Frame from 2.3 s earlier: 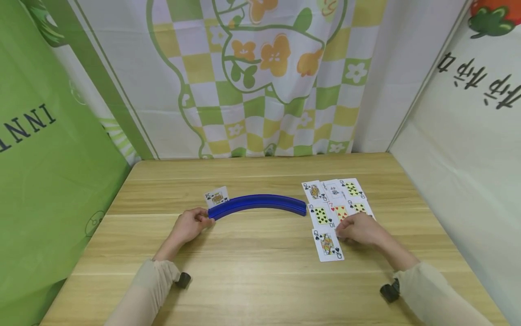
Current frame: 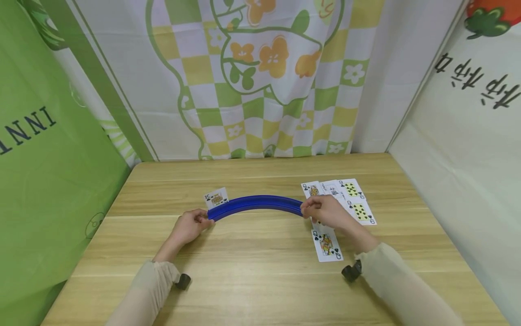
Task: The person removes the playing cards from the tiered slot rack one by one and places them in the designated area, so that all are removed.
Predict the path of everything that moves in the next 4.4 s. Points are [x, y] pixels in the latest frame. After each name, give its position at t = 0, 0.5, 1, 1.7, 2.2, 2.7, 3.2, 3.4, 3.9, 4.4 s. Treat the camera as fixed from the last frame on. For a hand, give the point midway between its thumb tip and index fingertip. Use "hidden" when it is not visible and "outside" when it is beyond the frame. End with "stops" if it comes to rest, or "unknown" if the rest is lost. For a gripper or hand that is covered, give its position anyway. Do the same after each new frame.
right hand: [306, 210] [294, 206] [284, 203] [271, 200] [265, 199] [257, 196] [249, 193] [246, 193] [240, 190] [234, 190]

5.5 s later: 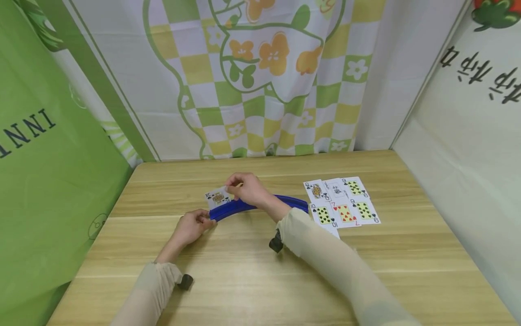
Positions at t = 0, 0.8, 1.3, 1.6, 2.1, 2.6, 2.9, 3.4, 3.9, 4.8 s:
king of spades playing card: [218, 199] [232, 197] [242, 197] [250, 197] [260, 198] [269, 197] [275, 197] [282, 197] [291, 197] [310, 202]
right hand: [229, 188] [241, 183] [252, 183] [259, 182] [269, 182] [278, 182] [285, 182] [292, 183] [302, 183] [320, 187]

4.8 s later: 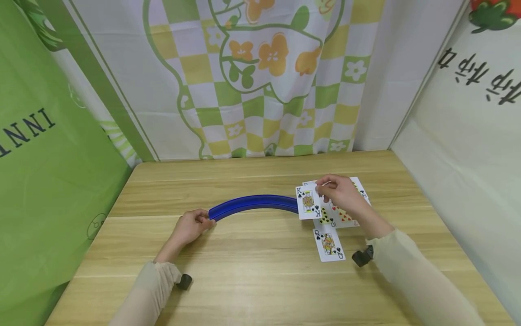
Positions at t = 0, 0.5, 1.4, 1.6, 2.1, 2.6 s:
king of spades playing card: [309, 202] [317, 204] [333, 217] [336, 219] [347, 232] [351, 241]
right hand: [319, 187] [329, 190] [343, 201] [345, 203] [354, 215] [360, 227]

